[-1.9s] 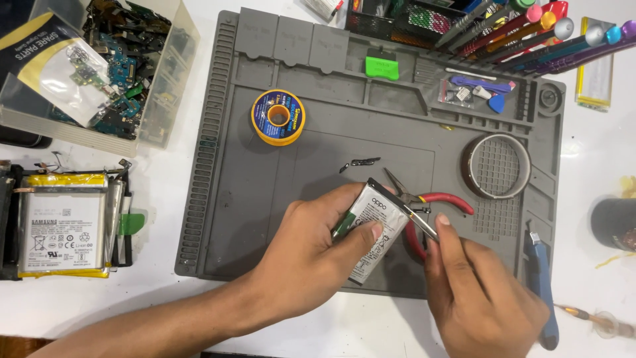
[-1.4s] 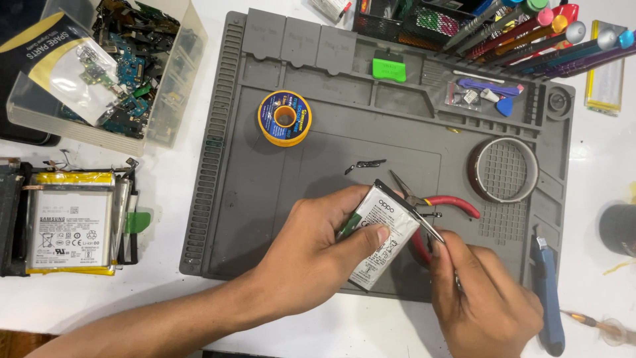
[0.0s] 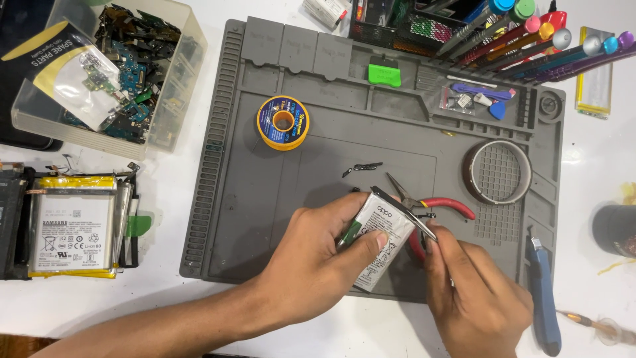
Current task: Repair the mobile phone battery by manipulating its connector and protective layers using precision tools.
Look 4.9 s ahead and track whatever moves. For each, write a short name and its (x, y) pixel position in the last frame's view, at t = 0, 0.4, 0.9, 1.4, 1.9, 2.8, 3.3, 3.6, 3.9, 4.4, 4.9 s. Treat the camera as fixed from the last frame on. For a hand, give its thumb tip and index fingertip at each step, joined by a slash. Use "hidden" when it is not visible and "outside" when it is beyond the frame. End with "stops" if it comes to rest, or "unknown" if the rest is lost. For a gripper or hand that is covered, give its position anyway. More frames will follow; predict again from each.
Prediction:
silver Oppo phone battery: (378, 239) (383, 231) (359, 211) (333, 214) (341, 214) (349, 213) (346, 229) (348, 233) (345, 227) (354, 224) (355, 241)
straight metal tweezers: (425, 231) (451, 248) (506, 325) (459, 299) (393, 263) (386, 166) stops
curved metal tweezers: hidden hidden hidden hidden hidden outside outside (510, 60) (558, 170) (411, 256) (414, 226)
left hand: (378, 233)/(381, 240) (383, 230)/(396, 201) (361, 222)/(361, 180) (427, 323)/(439, 276) (385, 228)/(386, 235) (362, 241)/(337, 199) (367, 226)/(359, 223) (371, 228)/(381, 216) (368, 220)/(391, 194) (394, 232)/(388, 200) (381, 234)/(394, 215)
right hand: (437, 237)/(435, 230) (451, 245)/(456, 230) (497, 295)/(479, 280) unknown

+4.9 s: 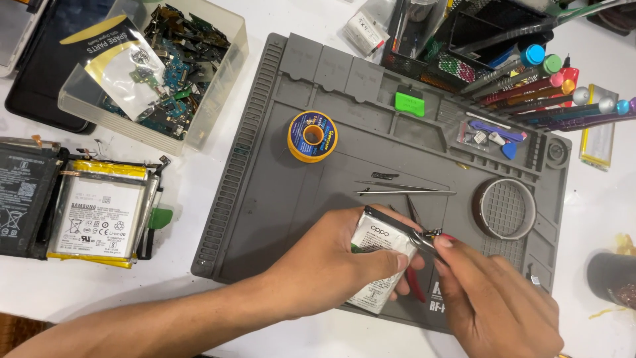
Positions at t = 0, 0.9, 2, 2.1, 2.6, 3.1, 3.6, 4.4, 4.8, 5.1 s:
silver Oppo phone battery: (381, 259) (386, 266) (383, 267) (384, 269) (387, 274) (389, 269) (387, 269) (389, 274) stops
curved metal tweezers: (432, 251) (437, 256) (422, 253) (424, 255) (435, 262) (419, 255) (453, 251) (441, 265) (428, 257) (435, 261)
left hand: (406, 254)/(417, 238) (401, 266)/(412, 271) (399, 265)/(413, 259) (399, 266)/(414, 260) (400, 271)/(417, 259) (395, 271)/(413, 263) (410, 266)/(416, 255) (406, 272)/(420, 259) (408, 274)/(415, 271) (407, 276)/(419, 271)
right hand: (448, 258)/(443, 240) (449, 255)/(444, 242) (462, 268)/(432, 240) (457, 263)/(433, 242) (447, 268)/(441, 241) (430, 263)/(432, 238) (449, 258)/(445, 240) (452, 260)/(444, 245) (446, 268)/(440, 244) (446, 259)/(443, 243)

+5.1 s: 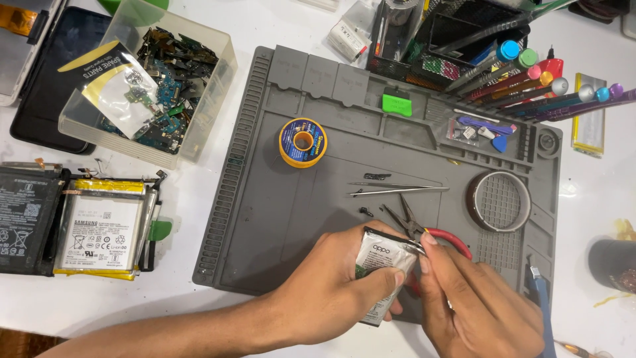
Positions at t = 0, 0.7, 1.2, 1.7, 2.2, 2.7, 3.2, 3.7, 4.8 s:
curved metal tweezers: (423, 257) (422, 255) (428, 261) (415, 257) (420, 257) (412, 262) (411, 256) (406, 253) (411, 263)
left hand: (397, 272)/(410, 267) (399, 268)/(409, 260) (401, 275)/(415, 264) (394, 272)/(406, 267) (397, 278)/(413, 267) (391, 276)/(412, 269) (392, 277)/(411, 273) (388, 274)/(415, 262) (391, 283)/(423, 273)
right hand: (434, 254)/(430, 238) (441, 269)/(429, 235) (439, 259)/(433, 239) (420, 261)/(419, 240) (428, 256)/(425, 242) (418, 261)/(420, 240) (419, 253)/(418, 240) (410, 253)/(411, 236) (417, 260)/(419, 245)

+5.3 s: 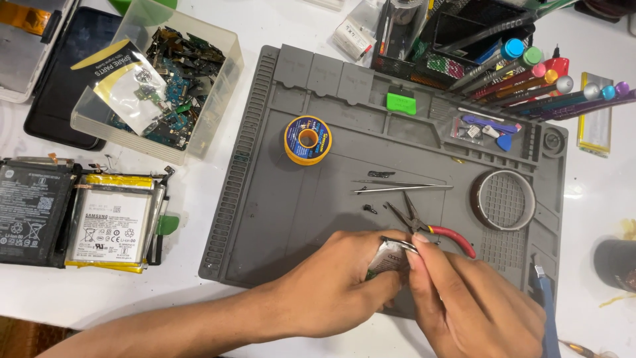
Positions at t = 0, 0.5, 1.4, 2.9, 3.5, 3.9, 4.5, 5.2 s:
silver Oppo phone battery: (388, 271) (394, 270) (391, 262) (425, 276) (431, 270) (428, 266) (422, 270) (417, 283)
curved metal tweezers: (415, 252) (426, 275) (543, 266) (514, 282) stops
left hand: (397, 271)/(402, 281) (397, 274)/(432, 260) (403, 270)/(428, 255) (395, 267)/(398, 262) (393, 269)/(396, 271) (395, 267)/(396, 265) (396, 264)/(405, 265) (407, 247)/(412, 249)
right hand: (422, 252)/(420, 239) (427, 266)/(429, 249) (517, 249)/(526, 233) (428, 274)/(421, 253) (421, 273)/(446, 243) (420, 268)/(439, 249) (419, 274)/(432, 255) (398, 280)/(408, 260)

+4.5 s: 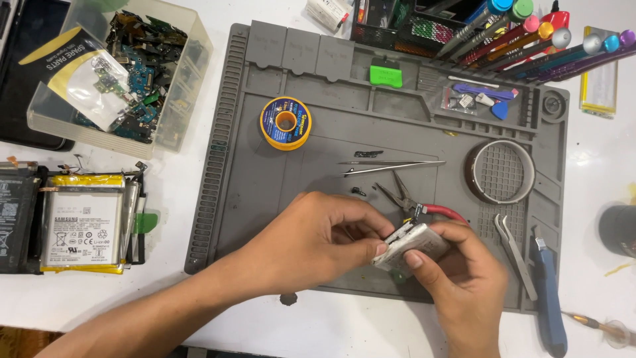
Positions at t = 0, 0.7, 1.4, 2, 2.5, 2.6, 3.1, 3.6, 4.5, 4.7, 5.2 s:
silver Oppo phone battery: (412, 251) (405, 264) (408, 267) (404, 267) (401, 262) (400, 261) (386, 267) (381, 263) (373, 281) (376, 275) (383, 272)
left hand: (382, 246)/(392, 247) (390, 228)/(394, 230) (393, 233)/(387, 229) (383, 223)/(387, 223) (384, 222)/(386, 221) (383, 222)/(386, 221) (382, 226)/(382, 229) (338, 205)/(372, 185) (382, 261)/(377, 256) (383, 247)/(381, 238) (391, 229)/(384, 231)
right hand: (411, 255)/(425, 233) (388, 263)/(398, 241) (386, 259)/(402, 240) (385, 252)/(397, 241) (388, 253)/(402, 235) (389, 255)/(402, 235) (410, 236)/(407, 236) (416, 239)/(412, 241) (396, 258)/(395, 258) (402, 248)/(396, 255) (410, 247)/(408, 237)

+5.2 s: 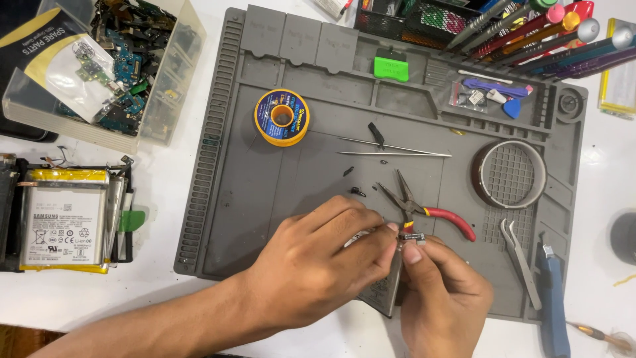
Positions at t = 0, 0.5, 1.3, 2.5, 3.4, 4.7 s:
silver Oppo phone battery: (382, 278) (374, 282) (369, 279) (363, 284) (371, 289) (361, 277)
left hand: (391, 236)/(384, 237) (395, 234)/(396, 232) (393, 238)/(392, 236) (387, 231)/(381, 240) (387, 232)/(377, 248) (376, 232)/(374, 235)
right hand: (411, 251)/(409, 240) (405, 255)/(405, 247) (402, 255)/(406, 249) (395, 250)/(396, 244) (400, 245)/(394, 246) (396, 240)/(394, 233)

